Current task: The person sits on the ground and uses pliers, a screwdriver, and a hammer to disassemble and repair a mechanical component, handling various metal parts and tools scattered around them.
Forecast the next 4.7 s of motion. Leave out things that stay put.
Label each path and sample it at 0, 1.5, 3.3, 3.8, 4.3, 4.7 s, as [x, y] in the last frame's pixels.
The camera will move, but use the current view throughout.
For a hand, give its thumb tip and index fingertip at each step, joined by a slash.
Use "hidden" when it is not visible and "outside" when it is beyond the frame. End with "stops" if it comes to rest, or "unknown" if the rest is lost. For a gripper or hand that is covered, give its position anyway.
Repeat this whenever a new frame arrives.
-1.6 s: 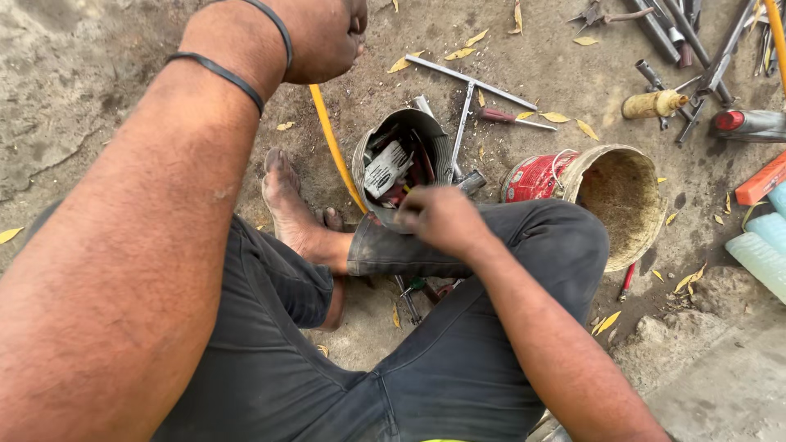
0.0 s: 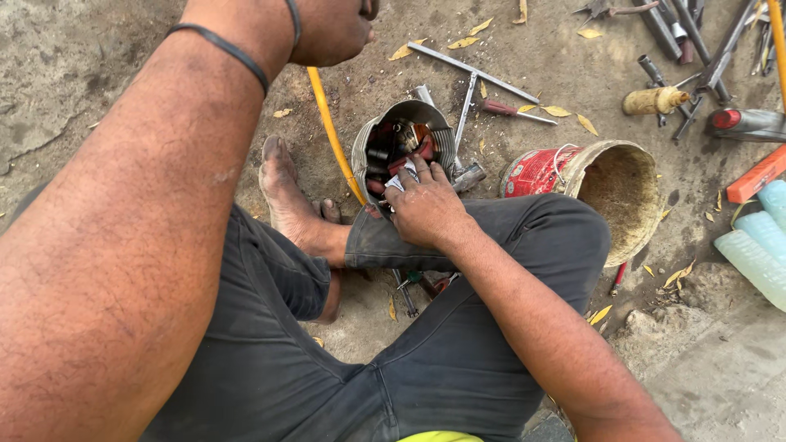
white printed packet: [402, 177] [358, 169] stops
left hand: [344, 16]/[338, 19] [349, 9]/[353, 8] unknown
right hand: [399, 214]/[395, 191] [381, 119]/[388, 118] [408, 135]/[412, 133] [401, 171]/[407, 164] [403, 192]/[405, 167] [392, 193]/[386, 169]

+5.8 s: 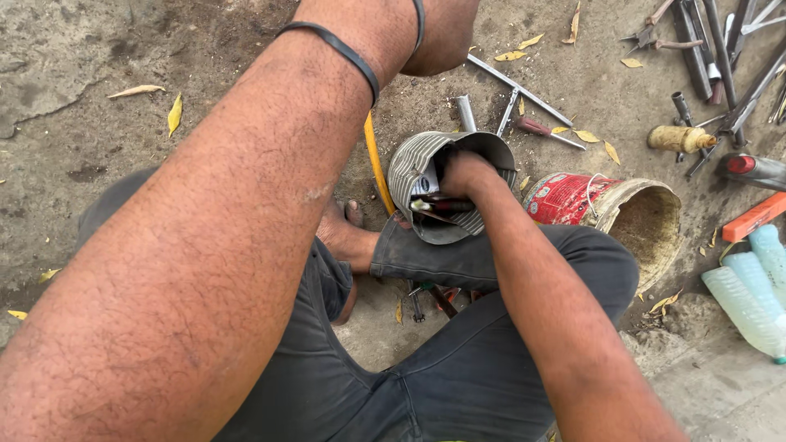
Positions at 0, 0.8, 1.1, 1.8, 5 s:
left hand: [424, 23]/[425, 25] [422, 24]/[427, 26] [428, 25]/[433, 23] [443, 22]/[448, 16] [407, 9]/[419, 11]
right hand: [436, 188]/[443, 182] [433, 186]/[439, 171] [439, 162]/[445, 160] [437, 185]/[438, 175] [470, 192]/[471, 169]

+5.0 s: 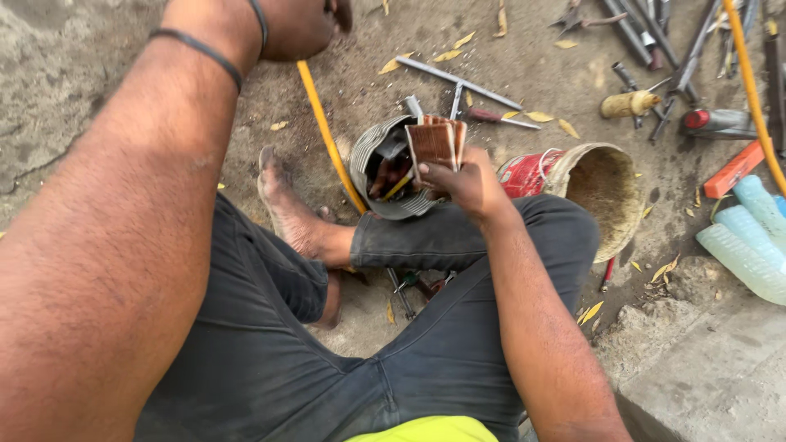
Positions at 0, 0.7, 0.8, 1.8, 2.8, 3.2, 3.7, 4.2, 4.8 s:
stack of brown tire repair strip sheets: [436, 147] [424, 167] [424, 174] [397, 55] [424, 114] [412, 88] [416, 84] [409, 79] [431, 87]
left hand: [325, 18]/[339, 19] [426, 193]/[425, 170] [430, 190]/[425, 173] [411, 61]/[406, 33] [423, 118]/[422, 91] [411, 91]/[411, 64] [418, 88]/[412, 62] [412, 87]/[403, 53] [429, 103]/[427, 71]
right hand: [423, 173]/[422, 154] [402, 211]/[394, 161] [409, 205]/[399, 158] [417, 158]/[418, 150] [469, 122]/[472, 106] [378, 177]/[371, 162] [474, 113]/[476, 109] [408, 153]/[410, 142] [413, 182]/[404, 153]

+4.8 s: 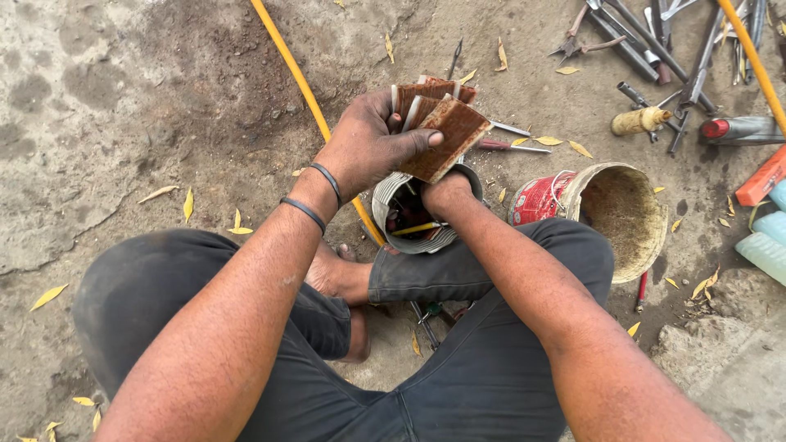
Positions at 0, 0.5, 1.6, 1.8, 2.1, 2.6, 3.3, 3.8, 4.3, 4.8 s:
stack of brown tire repair strip sheets: [437, 126] [437, 135] [509, 180] [497, 182] [469, 162] [397, 130] [427, 125] [400, 122] [420, 135] [468, 198]
small black tire valve with metal stem: hidden hidden hidden hidden hidden hidden hidden [456, 195] [457, 192] [504, 177]
left hand: [437, 141]/[433, 112] [438, 140]/[434, 107] [431, 160]/[424, 136] [431, 157]/[426, 134] [421, 118]/[411, 110] [407, 96]/[388, 110] [417, 103]/[407, 93] [406, 93]/[396, 70] [399, 103]/[390, 87] [423, 196]/[414, 176]
right hand: [431, 210]/[421, 182] [425, 232]/[430, 217] [482, 162]/[470, 158] [469, 168]/[452, 151] [479, 153]/[469, 158] [413, 236]/[417, 231] [415, 216]/[419, 206] [443, 202]/[454, 189] [466, 178]/[454, 180] [512, 159]/[502, 159]

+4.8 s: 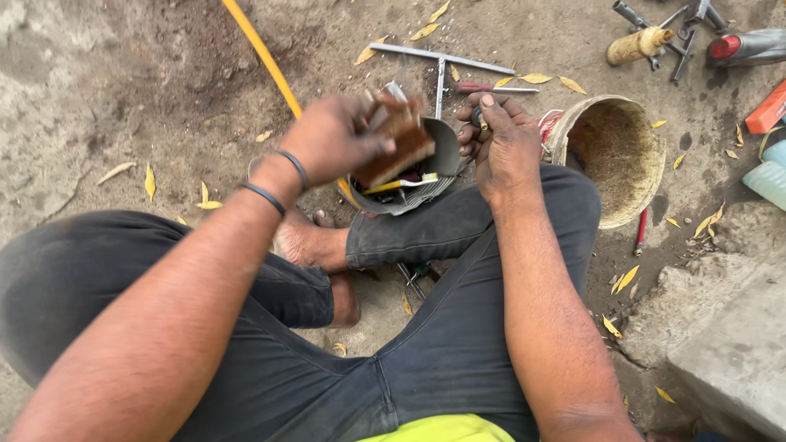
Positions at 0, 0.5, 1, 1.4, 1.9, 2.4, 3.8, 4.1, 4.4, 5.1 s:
stack of brown tire repair strip sheets: [395, 139] [394, 175] stops
small black tire valve with metal stem: [480, 119] [459, 115] [427, 118] [424, 91] [431, 107] [415, 98] [401, 105] [403, 107] [400, 115] [378, 119]
left hand: [389, 149]/[380, 127] [399, 131]/[402, 105] [422, 137]/[425, 109] [435, 100]/[443, 78] [432, 115]/[443, 94] [389, 95]/[398, 69] [385, 109]/[387, 99] [391, 109]/[387, 99] [395, 113]/[380, 111] [376, 122]/[364, 121]
right hand: [487, 97]/[477, 99] [467, 93]/[462, 98] [436, 107]/[436, 96] [388, 146]/[386, 107] [389, 120]/[381, 122] [429, 91]/[434, 82] [416, 95]/[412, 122] [423, 97]/[406, 122] [416, 98]/[402, 123] [387, 121]/[388, 120]

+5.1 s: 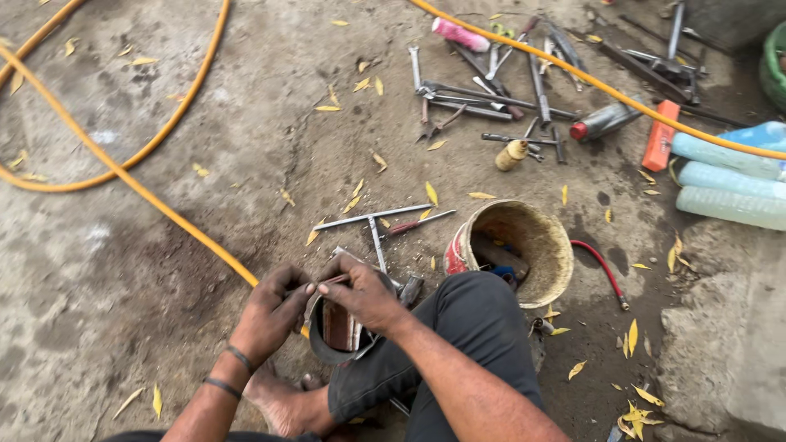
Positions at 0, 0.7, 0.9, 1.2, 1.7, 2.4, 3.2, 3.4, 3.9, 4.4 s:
small black tire valve with metal stem: [314, 287] [315, 287] [316, 283] [314, 286] [318, 288] [316, 291] [308, 299] [309, 306] [309, 305] [314, 298]
left hand: [314, 290]/[307, 292] [308, 289]/[305, 291] [310, 289]/[306, 291] [310, 290]/[305, 290] [313, 294]/[308, 290] [306, 298]/[305, 291] [299, 302]/[300, 282] [301, 303]/[300, 283] [301, 304]/[303, 283] [299, 296]/[302, 281]
right hand: [318, 288]/[322, 285] [320, 284]/[322, 291] [324, 276]/[322, 286] [324, 281]/[318, 279] [325, 279]/[319, 280] [323, 284]/[314, 286] [311, 306]/[314, 304] [313, 314]/[316, 300] [313, 311]/[314, 295] [315, 300]/[317, 291]

